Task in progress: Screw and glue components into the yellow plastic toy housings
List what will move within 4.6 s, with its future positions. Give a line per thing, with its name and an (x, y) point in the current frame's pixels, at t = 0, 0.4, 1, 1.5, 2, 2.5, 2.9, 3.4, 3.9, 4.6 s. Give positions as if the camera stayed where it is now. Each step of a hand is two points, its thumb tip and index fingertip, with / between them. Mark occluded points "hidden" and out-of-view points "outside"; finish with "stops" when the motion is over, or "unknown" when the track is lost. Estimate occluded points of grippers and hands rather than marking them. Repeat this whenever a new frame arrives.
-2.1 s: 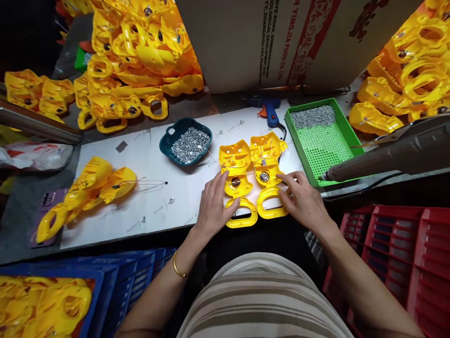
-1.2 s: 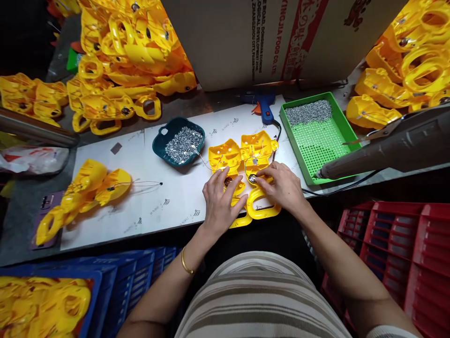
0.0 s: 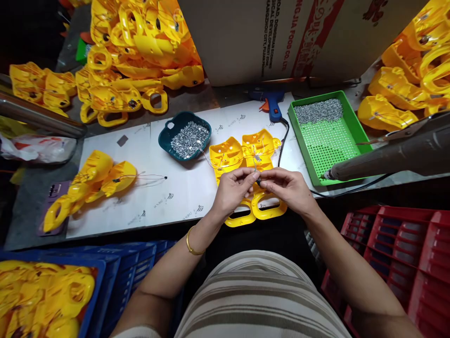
yellow toy housing with loop handle: (229, 165) (226, 165) (226, 169) (228, 165) (220, 157) (221, 150) (219, 173) stops
yellow toy housing with loop handle: (260, 163) (261, 164) (260, 165) (263, 167) (266, 167) (265, 169) (268, 171) (267, 171) (263, 172) (264, 175)
left hand: (262, 173)/(259, 175) (255, 180)/(249, 160) (255, 181)/(253, 156) (257, 177)/(255, 155) (251, 166)/(242, 145) (246, 158)/(239, 165) (282, 145)/(277, 138) (284, 138)/(282, 138) (266, 169)/(264, 169) (262, 189)/(265, 177)
right hand: (260, 183)/(258, 176) (264, 175)/(261, 169) (261, 173)/(259, 169) (266, 175)/(266, 174) (272, 173)/(269, 167) (284, 158)/(281, 147) (286, 158)/(285, 138) (291, 155)/(287, 146) (273, 173)/(266, 168) (277, 182)/(273, 179)

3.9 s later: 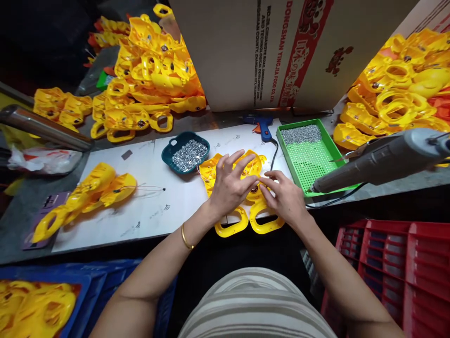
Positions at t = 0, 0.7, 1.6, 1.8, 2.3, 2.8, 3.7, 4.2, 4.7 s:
yellow toy housing with loop handle: (212, 178) (212, 178) (212, 178) (212, 178) (212, 178) (213, 194) (204, 186) (207, 184) (213, 188)
yellow toy housing with loop handle: (254, 184) (250, 188) (247, 186) (248, 186) (245, 186) (231, 184) stops
left hand: (257, 181)/(256, 181) (254, 199)/(256, 189) (260, 228)/(265, 223) (261, 228)/(265, 223) (263, 230)/(264, 223) (221, 218)/(214, 213) (207, 193)/(208, 193) (206, 195)/(209, 193) (220, 200)/(211, 178)
right hand: (263, 185)/(258, 181) (267, 193)/(264, 191) (262, 197)/(262, 196) (261, 198)/(262, 198) (264, 213)/(258, 200) (234, 203)/(234, 194) (213, 198)/(213, 191) (217, 197)/(218, 192) (224, 191)/(227, 192)

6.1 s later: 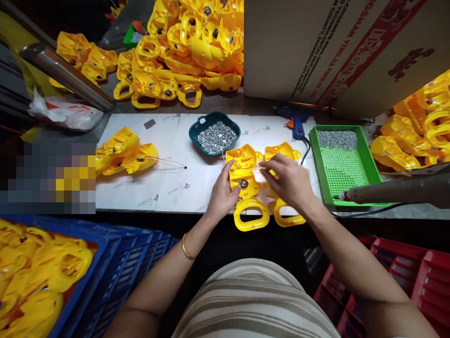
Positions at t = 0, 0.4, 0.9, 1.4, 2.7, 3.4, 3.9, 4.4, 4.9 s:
left hand: (241, 183)/(234, 160) (240, 186)/(232, 161) (243, 178)/(247, 167) (245, 179)/(251, 173) (244, 210)/(240, 203) (244, 211)/(240, 203) (244, 210)/(241, 203) (245, 210)/(242, 204) (235, 187)/(228, 183)
right hand: (261, 171)/(260, 168) (266, 161)/(264, 160) (254, 177)/(252, 176) (257, 190)/(254, 192) (247, 195)/(248, 196) (250, 199)/(249, 197) (248, 197)/(248, 196) (255, 212)/(247, 197) (249, 182)/(244, 179)

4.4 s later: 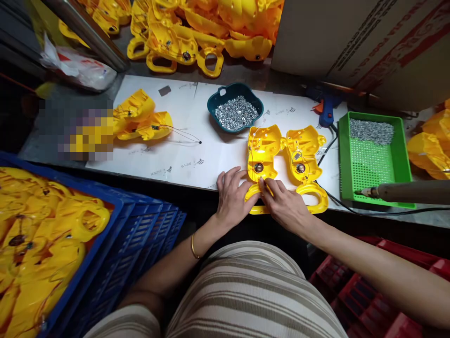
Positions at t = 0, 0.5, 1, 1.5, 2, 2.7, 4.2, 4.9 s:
yellow toy housing with loop handle: (261, 164) (260, 166) (262, 164) (264, 167) (264, 168) (266, 168) (260, 174) (259, 179)
left hand: (257, 193)/(255, 187) (251, 168)/(244, 164) (254, 152)/(259, 140) (257, 147)/(256, 147) (256, 149)/(255, 149) (263, 152)/(263, 149) (269, 158)/(271, 153) (268, 162)/(269, 159)
right hand: (268, 196)/(261, 181) (268, 164)/(261, 161) (263, 151)/(259, 151) (267, 146)/(263, 149) (263, 148)/(261, 148) (273, 148)/(270, 151) (280, 168)/(275, 162) (280, 169)/(271, 168)

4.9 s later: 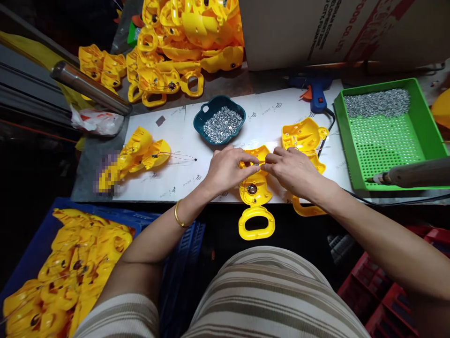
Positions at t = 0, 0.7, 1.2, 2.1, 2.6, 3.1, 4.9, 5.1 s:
grey electric screwdriver: (418, 174) (418, 174) (418, 174) (418, 174) (418, 174) outside hidden hidden
right hand: (274, 170)/(266, 170) (246, 195)/(240, 183) (259, 184)/(257, 181) (270, 177)/(264, 166) (273, 176)/(264, 164) (432, 165)/(430, 147) unknown

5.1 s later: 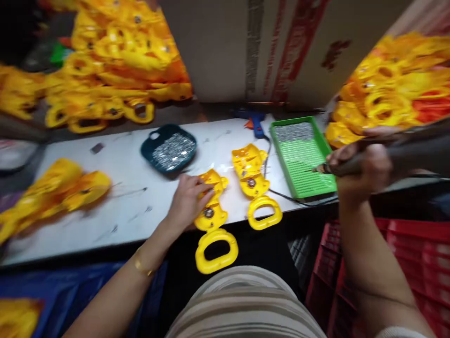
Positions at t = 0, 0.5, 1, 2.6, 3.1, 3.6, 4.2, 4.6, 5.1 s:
yellow toy housing with loop handle: (210, 210) (207, 212) (205, 213) (205, 213) (205, 212) (186, 211) (194, 209) stops
grey electric screwdriver: (401, 155) (244, 144) (227, 141) hidden (238, 141) (320, 132) (353, 149) (362, 152) (370, 155)
left hand: (213, 191)/(213, 189) (212, 192)/(214, 190) (212, 193)/(213, 192) (212, 192)/(212, 193) (212, 191)/(211, 193) (198, 191)/(202, 192) (240, 176)/(241, 176) (250, 166)/(250, 167) (248, 161)/(248, 162)
right hand: (365, 147)/(357, 139) (201, 172)/(207, 157) (194, 170)/(197, 158) unknown

